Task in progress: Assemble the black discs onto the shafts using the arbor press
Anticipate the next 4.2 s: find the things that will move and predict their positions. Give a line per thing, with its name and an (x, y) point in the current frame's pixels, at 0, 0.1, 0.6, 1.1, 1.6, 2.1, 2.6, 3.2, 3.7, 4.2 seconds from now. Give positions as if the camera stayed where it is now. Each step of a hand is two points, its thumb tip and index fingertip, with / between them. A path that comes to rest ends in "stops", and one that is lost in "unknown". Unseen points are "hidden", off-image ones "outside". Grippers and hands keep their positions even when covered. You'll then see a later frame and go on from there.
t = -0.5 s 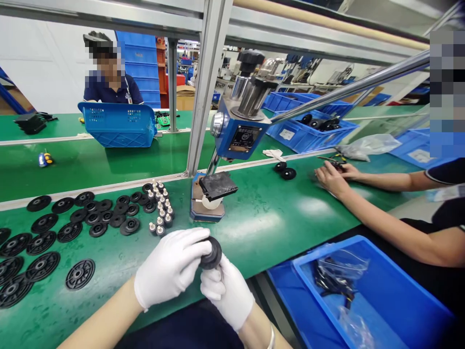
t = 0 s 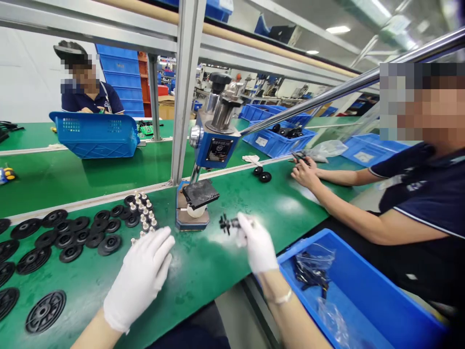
assembled shaft with black discs: (230, 224) (252, 202) (253, 191) stops
black shaft with white tip: (143, 246) (143, 246) (143, 246) (155, 243) (135, 251) (136, 266) (148, 272) (149, 268) (139, 279) (128, 277)
large black disc: (46, 311) (46, 311) (46, 311) (46, 311) (46, 311) (46, 311) (46, 311) (107, 291) (111, 271) (111, 268)
left hand: (166, 257)/(173, 239) (171, 269)/(179, 252) (156, 286)/(164, 268) (154, 221)/(161, 211) (158, 218)/(164, 215) (158, 218)/(163, 216) (94, 269)/(92, 244) (114, 299)/(114, 283) (102, 258)/(119, 248) (101, 261)/(115, 243)
right hand: (236, 212)/(236, 222) (250, 195)/(252, 200) (258, 179)/(261, 186) (150, 248)/(149, 244) (130, 257)/(137, 258) (139, 276)/(141, 272) (149, 268)/(152, 271) (143, 279)/(143, 263) (145, 270)/(140, 273) (133, 273)/(135, 272)

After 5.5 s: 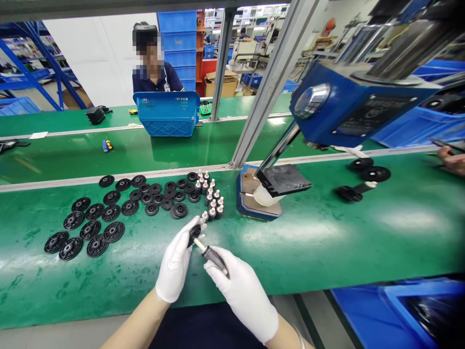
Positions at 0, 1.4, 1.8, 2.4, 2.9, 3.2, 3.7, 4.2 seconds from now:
black shaft with white tip: (211, 256) hidden (231, 248) (230, 249) (227, 259) (225, 261) (221, 258) (215, 250)
large black disc: (193, 236) (221, 261) (234, 244) (233, 244) (221, 251) (217, 254) (211, 249) (209, 240)
small black disc: (180, 209) (180, 209) (180, 209) (171, 203) (184, 223) (187, 226) (192, 228) (200, 230)
left hand: (186, 231)/(196, 218) (235, 281)/(236, 257) (178, 213)/(175, 198) (178, 206)/(173, 191) (180, 212)/(192, 208) (183, 218)/(196, 212) (187, 216)/(201, 212) (193, 224)/(202, 215)
right hand: (207, 263)/(204, 252) (209, 262)/(208, 264) (223, 253)/(222, 259) (231, 251)/(224, 263) (217, 261)/(216, 259) (215, 264)/(214, 259) (207, 260)/(210, 253) (205, 251)/(208, 242)

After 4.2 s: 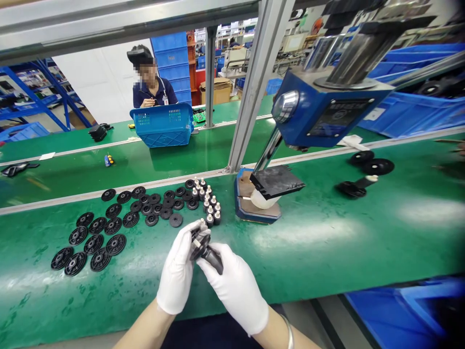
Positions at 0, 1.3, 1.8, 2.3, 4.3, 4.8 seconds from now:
black shaft with white tip: (211, 258) (236, 290) (239, 299) (230, 281) (285, 171) (319, 245)
large black disc: (202, 247) (235, 292) (238, 300) (232, 284) (286, 182) (294, 248)
small black disc: (196, 238) (236, 289) (239, 298) (230, 280) hidden hidden
metal arbor press lever with red grip: (429, 76) (429, 76) (429, 76) (429, 76) hidden outside
left hand: (187, 233)/(196, 223) (258, 319)/(249, 272) (258, 321)/(251, 280) (251, 301)/(242, 266) (304, 186)/(294, 174) (305, 260)/(305, 233)

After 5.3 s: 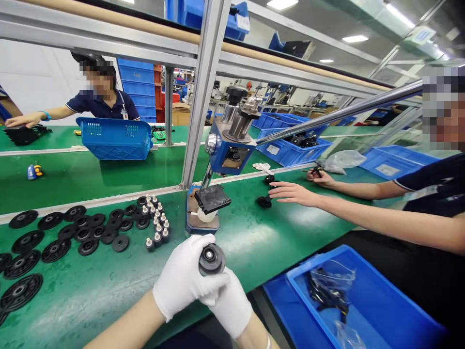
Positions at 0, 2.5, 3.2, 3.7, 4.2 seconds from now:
black shaft with white tip: (150, 244) hidden (165, 270) hidden hidden
large black disc: (23, 219) (23, 219) (23, 219) (29, 212) (19, 205)
left hand: (221, 278)/(217, 242) (162, 243)/(165, 244) (57, 215)/(56, 205) (32, 212)/(29, 208) (31, 202)/(30, 199)

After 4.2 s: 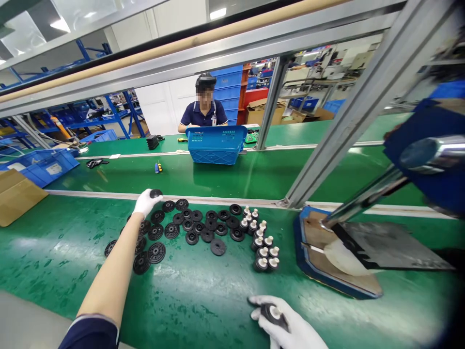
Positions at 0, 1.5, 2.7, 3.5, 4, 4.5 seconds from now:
black shaft with white tip: hidden (298, 346) (311, 314) (285, 312) (291, 329) (294, 337)
large black disc: (155, 194) (310, 337) (321, 322) (292, 317) (296, 327) (298, 334)
small black disc: (178, 219) (178, 219) hidden (186, 230) (227, 259) hidden
left hand: (161, 193)/(160, 191) (289, 318)/(306, 307) unknown

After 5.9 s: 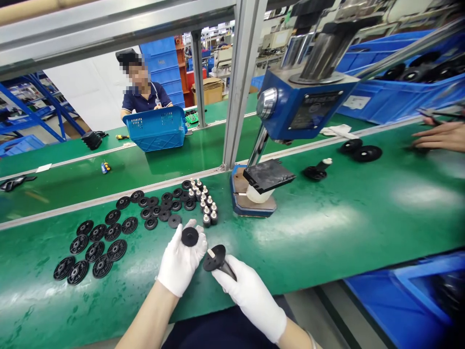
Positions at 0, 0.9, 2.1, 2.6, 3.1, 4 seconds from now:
black shaft with white tip: (224, 266) (213, 256) (232, 276) (238, 289) stops
large black disc: (214, 258) (204, 244) (234, 277) (239, 291) stops
small black disc: (190, 237) (200, 235) (232, 275) (238, 288) stops
left hand: (184, 227)/(193, 221) (195, 232)/(202, 223) (253, 296)/(240, 249) (255, 307)/(255, 275) (258, 309)/(251, 280) (256, 308)/(252, 282)
right hand: (212, 267)/(216, 274) (205, 257)/(208, 256) (222, 269)/(216, 257) unknown

